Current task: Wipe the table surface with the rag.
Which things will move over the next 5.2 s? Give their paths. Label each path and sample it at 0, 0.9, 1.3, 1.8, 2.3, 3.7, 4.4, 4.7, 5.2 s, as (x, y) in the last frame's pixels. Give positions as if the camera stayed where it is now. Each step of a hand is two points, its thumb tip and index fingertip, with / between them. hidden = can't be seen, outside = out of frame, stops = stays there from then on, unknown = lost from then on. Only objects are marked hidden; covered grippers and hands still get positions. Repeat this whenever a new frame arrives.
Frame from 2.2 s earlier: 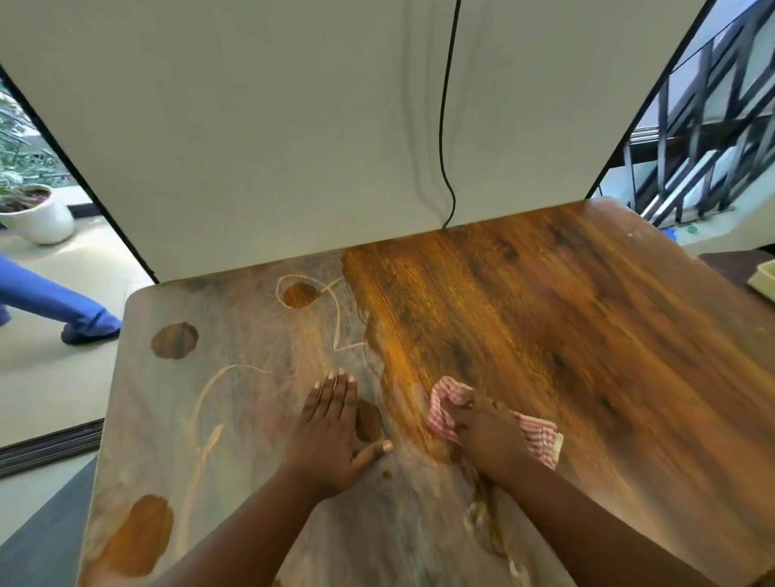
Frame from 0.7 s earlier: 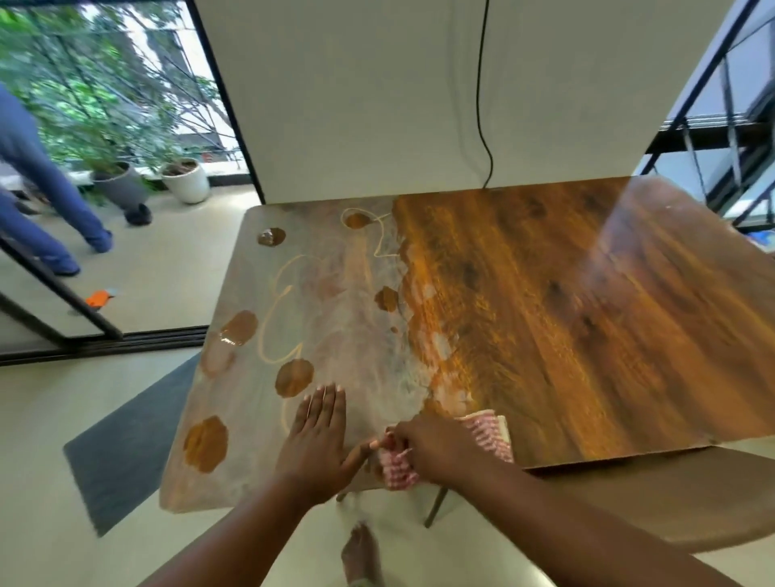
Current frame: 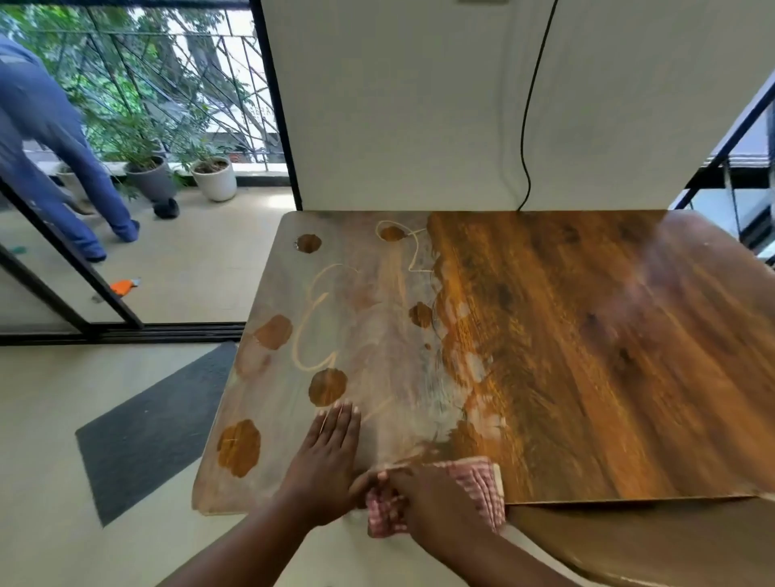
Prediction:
red and white checked rag: (436, 491) (479, 428) (497, 436) (481, 411) (456, 383) (456, 279) (439, 233) (433, 245) (429, 219)
left hand: (381, 464)/(354, 404) (385, 411)/(375, 357) (412, 369)/(393, 327) (410, 348)/(388, 315) (407, 293)/(385, 271) (403, 292)/(384, 269) (404, 290)/(387, 266) (405, 287)/(387, 262) (405, 290)/(383, 288)
right hand: (400, 502)/(378, 474) (479, 408)/(468, 403) (485, 426)/(471, 421) (453, 416)/(439, 404) (428, 396)/(416, 381) (442, 266)/(436, 265) (427, 230)/(422, 228) (419, 245)/(412, 243) (419, 217)/(410, 215)

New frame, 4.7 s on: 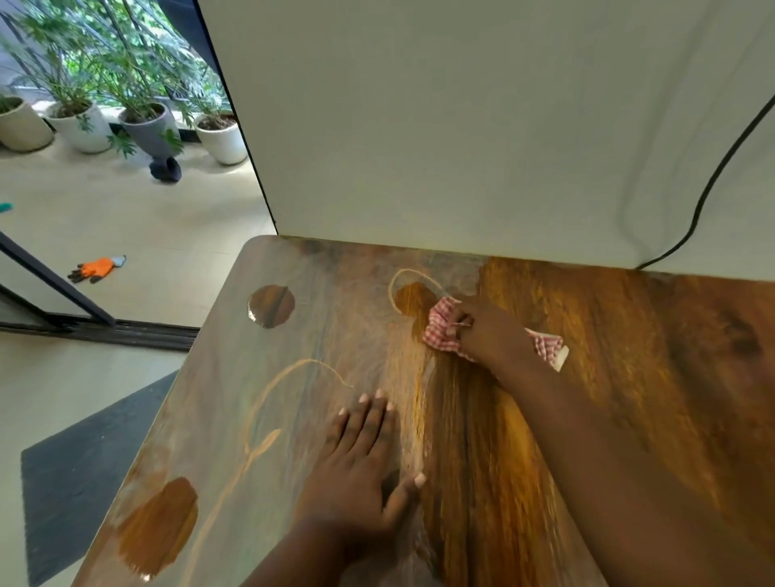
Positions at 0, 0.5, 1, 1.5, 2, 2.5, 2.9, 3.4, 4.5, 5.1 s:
red and white checked rag: (484, 334) (482, 276) (456, 264) (449, 266) (441, 265) (428, 269) (422, 278) (407, 351) outside outside
left hand: (423, 473)/(394, 394) (422, 464)/(385, 419) (417, 471)/(380, 432) (419, 469)/(392, 405) (422, 470)/(393, 401) (411, 459)/(386, 432) (422, 474)/(393, 396) (419, 474)/(385, 397) outside/(332, 538) outside
right hand: (459, 329)/(449, 321) (465, 270)/(450, 262) (439, 270)/(420, 257) (427, 268)/(411, 252) (397, 270)/(399, 254) (366, 268)/(373, 255) (381, 287)/(371, 272) (380, 362)/(359, 336) outside/(440, 548) outside

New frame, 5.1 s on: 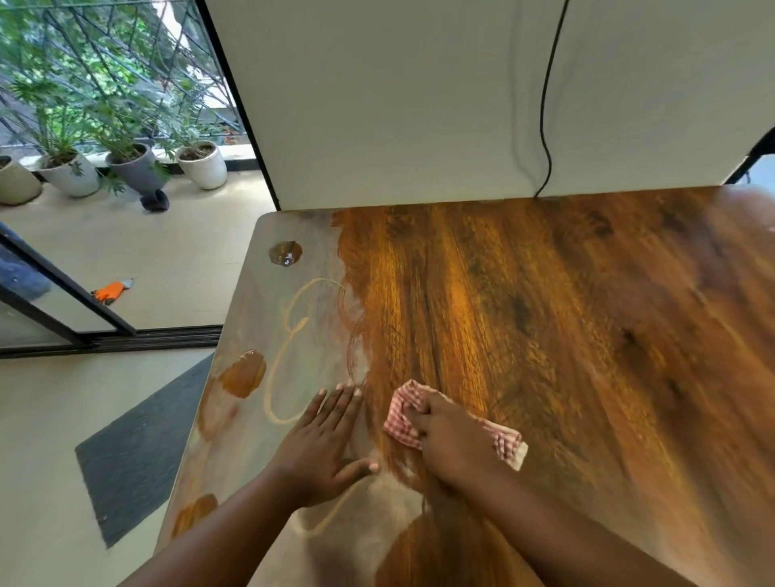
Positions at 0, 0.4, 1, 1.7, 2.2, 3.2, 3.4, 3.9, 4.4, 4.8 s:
red and white checked rag: (446, 426) (475, 498) (444, 556) (334, 552) (367, 524) (417, 437) (382, 458) (394, 418) (373, 401) (367, 410)
left hand: (378, 462)/(359, 387) (343, 489)/(329, 401) (283, 557)/(280, 455) (223, 560)/(206, 472) (199, 571)/(185, 481) (276, 511)/(244, 439) (297, 489)/(264, 423) (307, 423)/(289, 372) (309, 356)/(300, 321) (323, 326)/(310, 293)
right hand: (417, 431)/(400, 398) (445, 502)/(422, 478) (414, 555)/(392, 525) (284, 565)/(273, 541) (324, 526)/(311, 503) (390, 444)/(371, 427) (339, 484)/(321, 462) (350, 415)/(348, 395) (341, 386)/(344, 376) (347, 393)/(348, 377)

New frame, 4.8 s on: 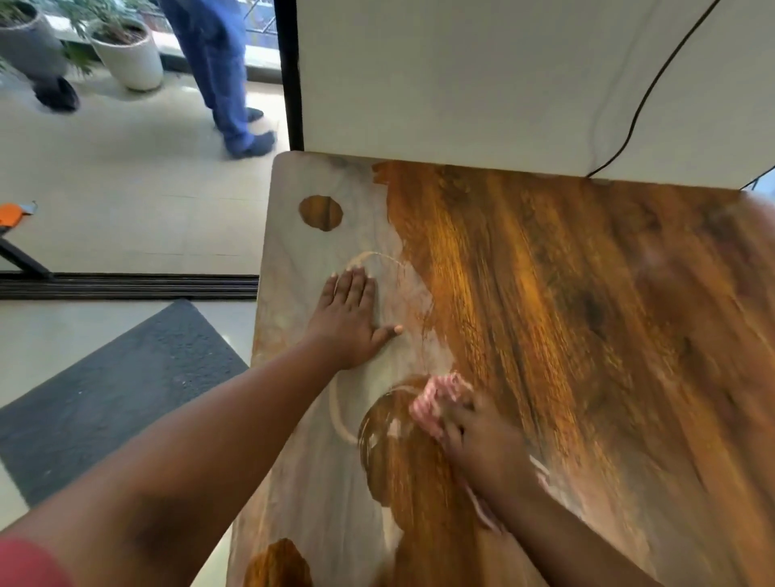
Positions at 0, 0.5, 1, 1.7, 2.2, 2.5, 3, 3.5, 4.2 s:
red and white checked rag: (466, 430) (464, 359) (460, 314) (411, 217) (402, 184) (405, 180) (402, 174) (351, 169) (320, 176)
left hand: (399, 321)/(367, 272) (392, 277)/(359, 238) (383, 267)/(355, 231) (387, 268)/(353, 224) stops
right hand: (440, 409)/(432, 385) (436, 347)/(426, 328) (437, 301)/(427, 286) (377, 212)/(369, 199) (372, 179)/(360, 166) (385, 188)/(370, 180) (376, 164)/(373, 161) (314, 163)/(312, 158) (305, 193)/(277, 182)

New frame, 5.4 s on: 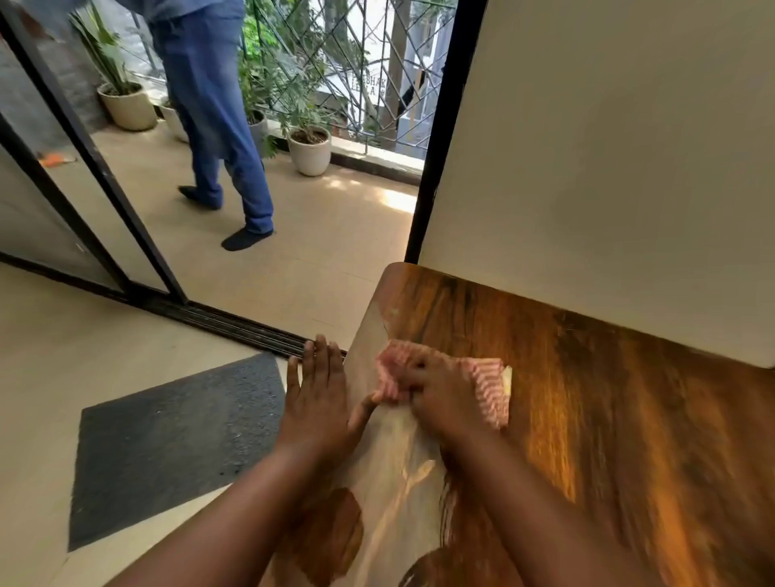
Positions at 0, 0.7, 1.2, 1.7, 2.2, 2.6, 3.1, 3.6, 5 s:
red and white checked rag: (443, 380) (474, 472) (423, 364) (418, 339) (440, 381) (438, 466) (482, 551) outside (349, 441)
left hand: (374, 392)/(328, 339) (369, 391)/(329, 347) (372, 399)/(328, 349) (372, 399)/(323, 351) (375, 397)/(322, 348) (371, 400)/(323, 348) (345, 447)/(313, 376) (301, 531)/(278, 441) (293, 525)/(248, 453)
right hand: (406, 385)/(386, 360) (438, 471)/(406, 449) (396, 364)/(375, 346) (391, 337)/(375, 321) (407, 381)/(386, 361) (404, 481)/(372, 451) (440, 551)/(405, 509) outside (314, 463)/(296, 440)

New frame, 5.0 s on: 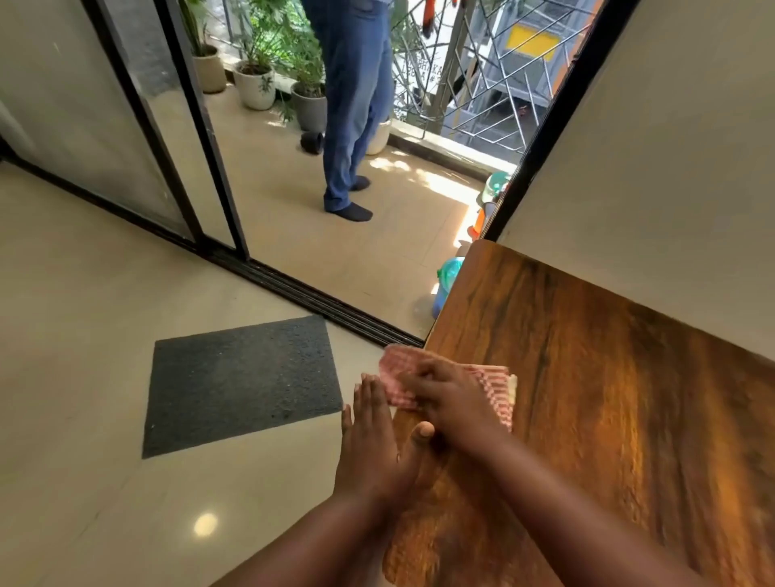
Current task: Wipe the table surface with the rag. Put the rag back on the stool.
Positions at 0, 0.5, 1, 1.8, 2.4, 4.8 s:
red and white checked rag: (448, 382) (429, 544) outside outside outside hidden
left hand: (426, 429)/(370, 375) (369, 416)/(334, 361) (340, 507)/(328, 436) outside outside unknown
right hand: (417, 395)/(400, 375) (388, 568)/(355, 531) outside/(318, 569) outside outside unknown

